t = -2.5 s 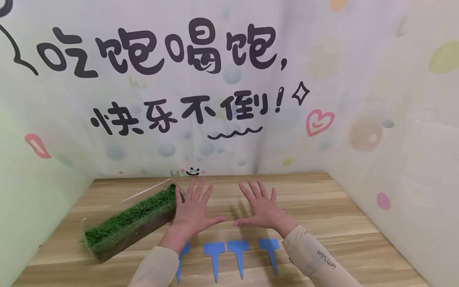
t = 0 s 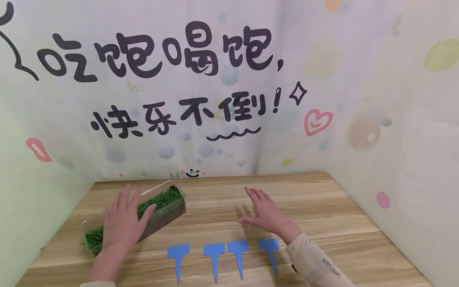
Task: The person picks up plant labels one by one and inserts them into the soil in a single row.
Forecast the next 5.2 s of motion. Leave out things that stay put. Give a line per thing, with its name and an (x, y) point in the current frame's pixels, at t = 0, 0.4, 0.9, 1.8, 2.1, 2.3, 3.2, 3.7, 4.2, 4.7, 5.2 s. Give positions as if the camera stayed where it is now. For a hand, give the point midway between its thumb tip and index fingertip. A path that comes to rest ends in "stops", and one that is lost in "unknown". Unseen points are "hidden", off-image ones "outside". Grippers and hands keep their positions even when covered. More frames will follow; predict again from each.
clear rectangular planter with grass and soil: (138, 220) (138, 220) (138, 220) (135, 222) (139, 221) (143, 220) (152, 218) (152, 218) (153, 216) (166, 214) (182, 212)
left hand: (148, 196) (121, 202) (99, 211) (83, 229) (88, 227) (90, 225) (101, 220) (104, 222) (108, 223) (121, 215) (140, 209)

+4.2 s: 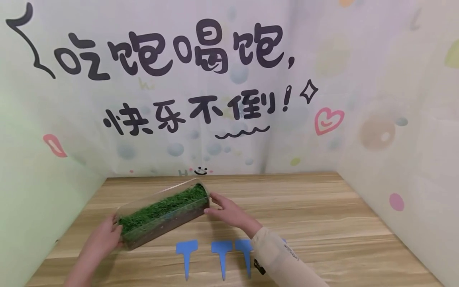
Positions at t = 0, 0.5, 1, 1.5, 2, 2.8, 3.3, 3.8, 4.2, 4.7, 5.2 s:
clear rectangular planter with grass and soil: (164, 213) (176, 211) (191, 209) (205, 208) (214, 208) stops
left hand: (119, 218) (132, 211) (150, 205) (165, 201) (174, 200) (177, 198) stops
right hand: (207, 200) (218, 199) (235, 198) (249, 201) (257, 203) (256, 198) (224, 208) (197, 235) (190, 249) (189, 261) (188, 255)

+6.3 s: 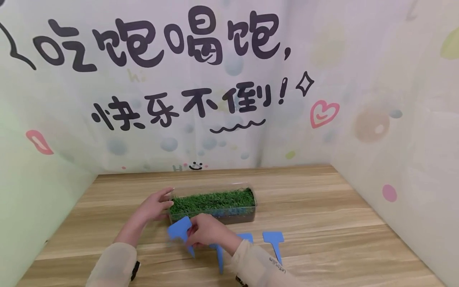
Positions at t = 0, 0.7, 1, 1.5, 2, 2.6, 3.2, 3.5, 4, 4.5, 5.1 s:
blue T-shaped plant label: (182, 232) (186, 195) (186, 189) (181, 193) (180, 197) (181, 197) (179, 198) (179, 196) (182, 198) (181, 199) (185, 197)
right hand: (186, 241) (187, 201) (186, 194) (183, 197) (183, 201) (183, 200) (181, 199) (181, 196) (184, 196) (185, 195) (190, 195)

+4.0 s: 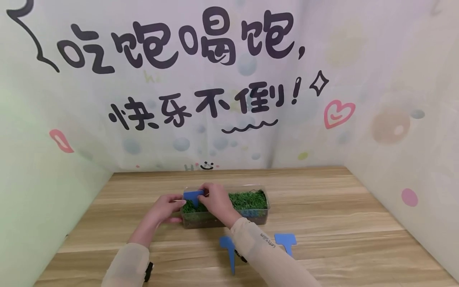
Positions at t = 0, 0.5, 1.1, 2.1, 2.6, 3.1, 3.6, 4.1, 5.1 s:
right hand: (196, 195) (197, 194) (202, 195) (205, 192) (211, 193) (215, 196) (217, 201) (218, 211) (224, 240)

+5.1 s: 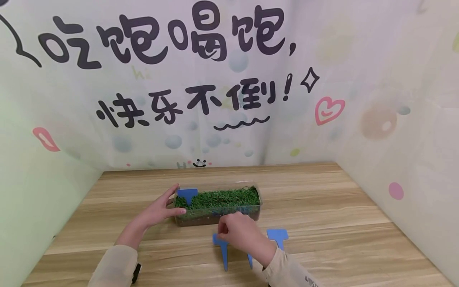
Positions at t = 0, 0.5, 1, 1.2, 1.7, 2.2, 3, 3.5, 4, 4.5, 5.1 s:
blue T-shaped plant label: (222, 243) (222, 243) (221, 242) (221, 242) (215, 245) (210, 235) (209, 197) (208, 185) (208, 187) (207, 192) (208, 192)
right hand: (217, 237) (221, 250) (223, 250) (224, 251) (224, 252) (215, 242) (209, 204) (206, 188) (206, 190) (208, 192) (208, 194)

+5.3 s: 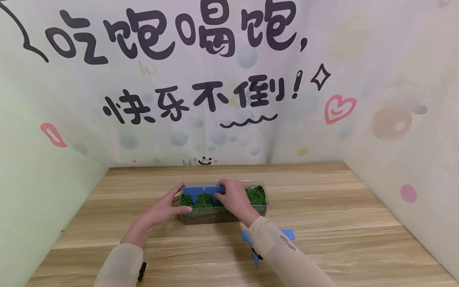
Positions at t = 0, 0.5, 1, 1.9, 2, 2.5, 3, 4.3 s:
right hand: (214, 193) (216, 191) (221, 191) (231, 190) (232, 189) (234, 191) (238, 202) (253, 246)

